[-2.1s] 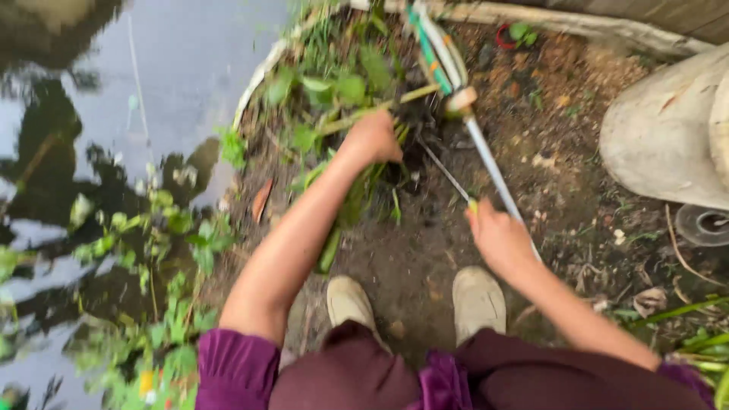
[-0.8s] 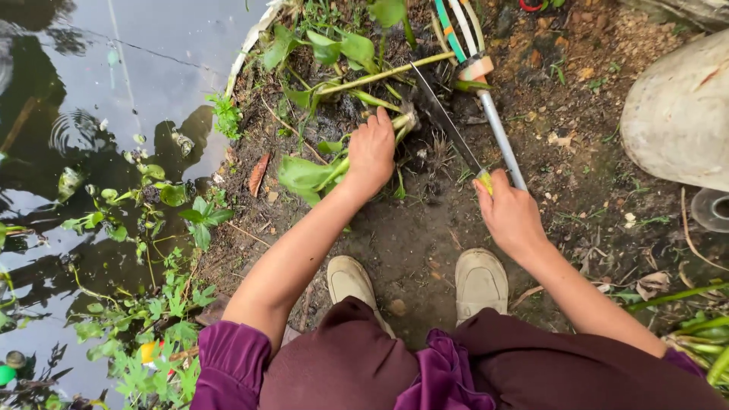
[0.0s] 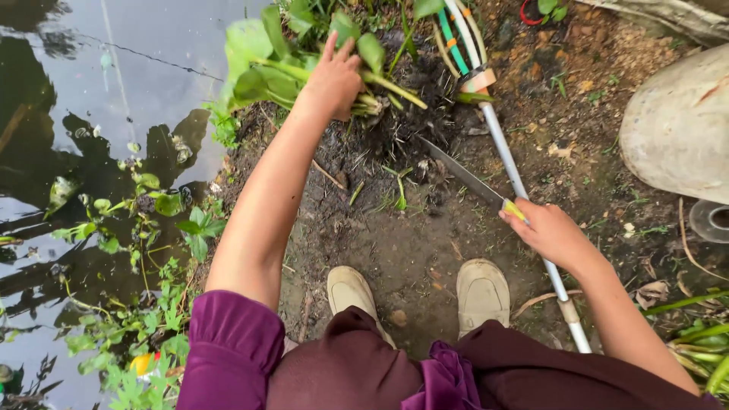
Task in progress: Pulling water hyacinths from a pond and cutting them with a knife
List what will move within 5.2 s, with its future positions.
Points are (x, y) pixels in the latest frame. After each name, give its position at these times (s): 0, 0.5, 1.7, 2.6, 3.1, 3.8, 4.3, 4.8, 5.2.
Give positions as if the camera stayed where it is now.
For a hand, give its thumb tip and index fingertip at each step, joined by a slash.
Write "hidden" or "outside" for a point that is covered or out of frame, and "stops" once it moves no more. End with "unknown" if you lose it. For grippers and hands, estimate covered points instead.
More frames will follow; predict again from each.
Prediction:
knife with yellow handle: (476, 184) (482, 187) (477, 215) stops
leafy water hyacinth bunch: (298, 80) (293, 88) (256, 102) (303, 121) (311, 120) (164, 117) (131, 99) (156, 89) (181, 90)
long-stemmed water hyacinth with dark roots: (408, 34) (408, 34) (409, 14) (403, 44) (412, 88) (400, 28) (400, 28) (400, 28) outside
left hand: (344, 109)/(351, 100) (337, 111)/(351, 98) (288, 129)/(290, 124) (322, 156)/(324, 138) (333, 156)/(334, 134) (210, 139)/(195, 118) (186, 126)/(167, 110) (207, 125)/(193, 116) (225, 127)/(209, 100)
right hand: (503, 217)/(524, 227) (511, 223)/(511, 226) (408, 42)/(410, 49) (396, 85)/(400, 85) (398, 156)/(414, 121) (380, 124)/(384, 139) (340, 158)/(330, 160) (382, 82)/(374, 78) (410, 31)/(404, 2)

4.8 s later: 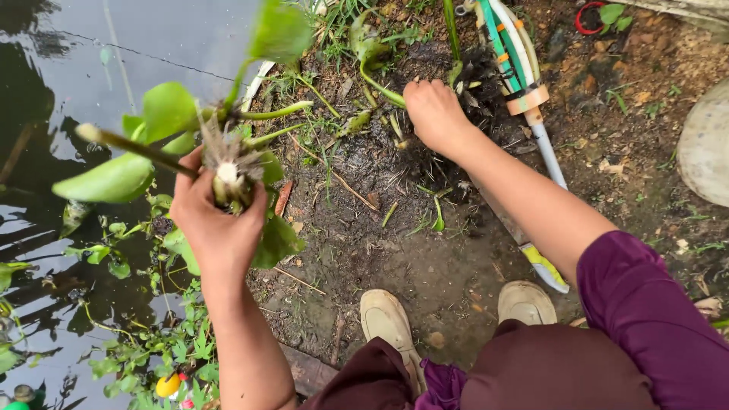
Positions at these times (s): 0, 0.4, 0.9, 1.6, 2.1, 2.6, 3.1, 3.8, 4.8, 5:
leafy water hyacinth bunch: (205, 148) (231, 146) (281, 155) (448, 176) (420, 159) (544, 154) outside outside outside outside
long-stemmed water hyacinth with dark roots: (454, 40) (439, 17) (529, 56) (567, 112) (617, 124) (625, 152) outside outside hidden hidden
left hand: (259, 182)/(243, 174) (277, 182)/(259, 154) (322, 201)/(312, 186) (476, 183)/(476, 171) (453, 165)/(452, 160) (571, 223)/(568, 221) outside outside (712, 232)/(633, 118) (521, 185)/(537, 110)
right hand: (425, 108)/(416, 104) (455, 53)/(450, 22) (515, 55)/(537, 21) (501, 134)/(525, 121) (552, 153)/(562, 141) (666, 220)/(665, 167) outside outside outside outside

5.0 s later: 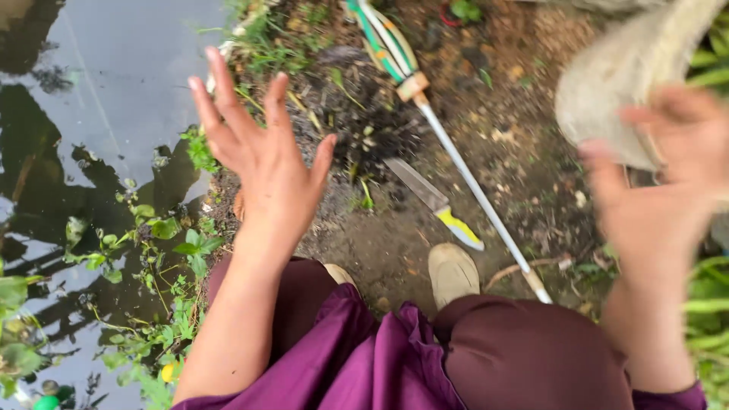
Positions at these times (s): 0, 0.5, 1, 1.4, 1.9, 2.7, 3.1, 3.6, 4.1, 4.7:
knife with yellow handle: (433, 202) (425, 193) (492, 194) (416, 138) (383, 120) (401, 159) (402, 150) (466, 117) (409, 161) (425, 102)
clump of dark muddy roots: (370, 137) (370, 137) (372, 143) (372, 136) (365, 142) (348, 148) (351, 147) (360, 147) (353, 148) (358, 135)
left hand: (330, 136)/(283, 78) (331, 134)/(291, 104) (375, 145)/(314, 138) (377, 149)/(350, 128) (359, 154)/(341, 140) (333, 153)/(312, 136) (384, 148)/(353, 143) (331, 169)/(329, 165) (378, 154)/(350, 139) (336, 143)/(326, 134)
right hand: (586, 138)/(626, 114) (450, 234)/(457, 211) (539, 238)/(526, 230) (449, 177)/(451, 177) (416, 155)/(423, 160) (425, 183)/(431, 193) (429, 183)/(435, 194) (468, 163)/(467, 169) (443, 171)/(449, 196) (457, 151)/(474, 165)

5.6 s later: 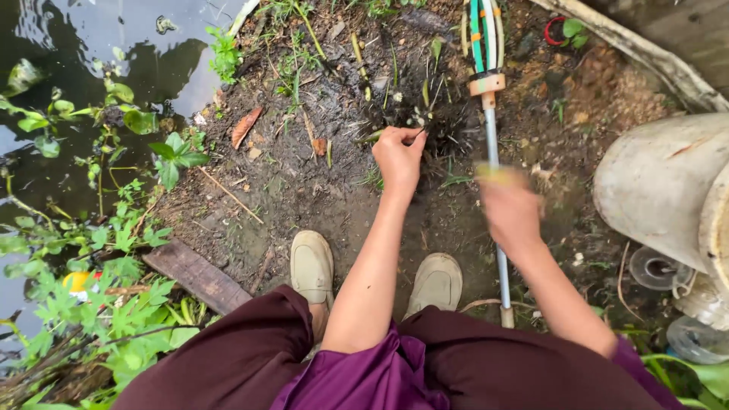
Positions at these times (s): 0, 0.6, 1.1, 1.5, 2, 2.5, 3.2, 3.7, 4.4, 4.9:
knife with yellow handle: (487, 169) (462, 174) (523, 172) (516, 151) (551, 173) (449, 168) (485, 180) (465, 158) (461, 168) (499, 158)
clump of dark muddy roots: (424, 123) (414, 132) (439, 123) (434, 124) (426, 127) (430, 129) (431, 137) (431, 137) (422, 134) (432, 116)
left hand: (424, 136)/(420, 133) (405, 151)/(395, 144) (405, 120)/(448, 98) (443, 140)/(421, 98) (342, 121)/(339, 84) (426, 145)/(424, 122) (385, 153)/(365, 125) (435, 176)/(440, 121) (417, 178)/(379, 116) (418, 135)/(422, 105)
right hand: (484, 159)/(480, 171) (482, 212)/(482, 216) (548, 220)/(556, 241) (528, 200)/(529, 218) (498, 194)/(496, 194) (462, 191)/(462, 209) (483, 174)/(478, 190) (478, 190)/(480, 204) (461, 193)/(474, 204) (510, 196)/(505, 212)

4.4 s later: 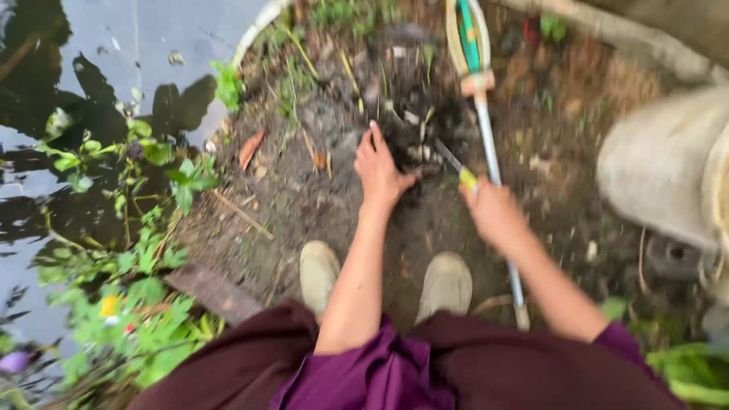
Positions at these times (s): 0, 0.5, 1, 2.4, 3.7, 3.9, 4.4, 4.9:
knife with yellow handle: (457, 166) (491, 152) (544, 129) (539, 185) outside hidden hidden hidden
clump of dark muddy roots: (412, 137) (422, 118) (438, 146) stops
left hand: (416, 180)/(372, 124) (411, 139)/(411, 109) (378, 153)/(360, 124) (556, 106)/outside unknown
right hand: (459, 190)/(474, 200) (506, 188)/(503, 205) (535, 184)/(536, 182) (546, 231)/(532, 222) outside unknown

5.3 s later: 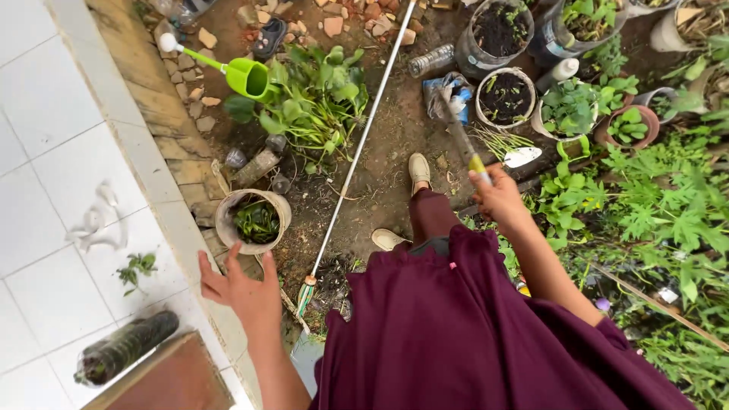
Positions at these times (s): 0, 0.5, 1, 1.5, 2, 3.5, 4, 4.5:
knife with yellow handle: (464, 142) (447, 135) (458, 148) (426, 163) (382, 166) (480, 3) outside outside
left hand: (267, 255)/(241, 247) (263, 265)/(239, 258) (258, 281)/(228, 276) (260, 316)/(213, 322) (257, 391)/(259, 397) unknown
right hand: (472, 172)/(475, 178) (453, 164)/(460, 171) (463, 182)/(465, 188) (436, 197)/(439, 200) (395, 198)/(402, 201) (472, 48)/(478, 54) (536, 26)/(543, 31) (626, 16)/(633, 18)

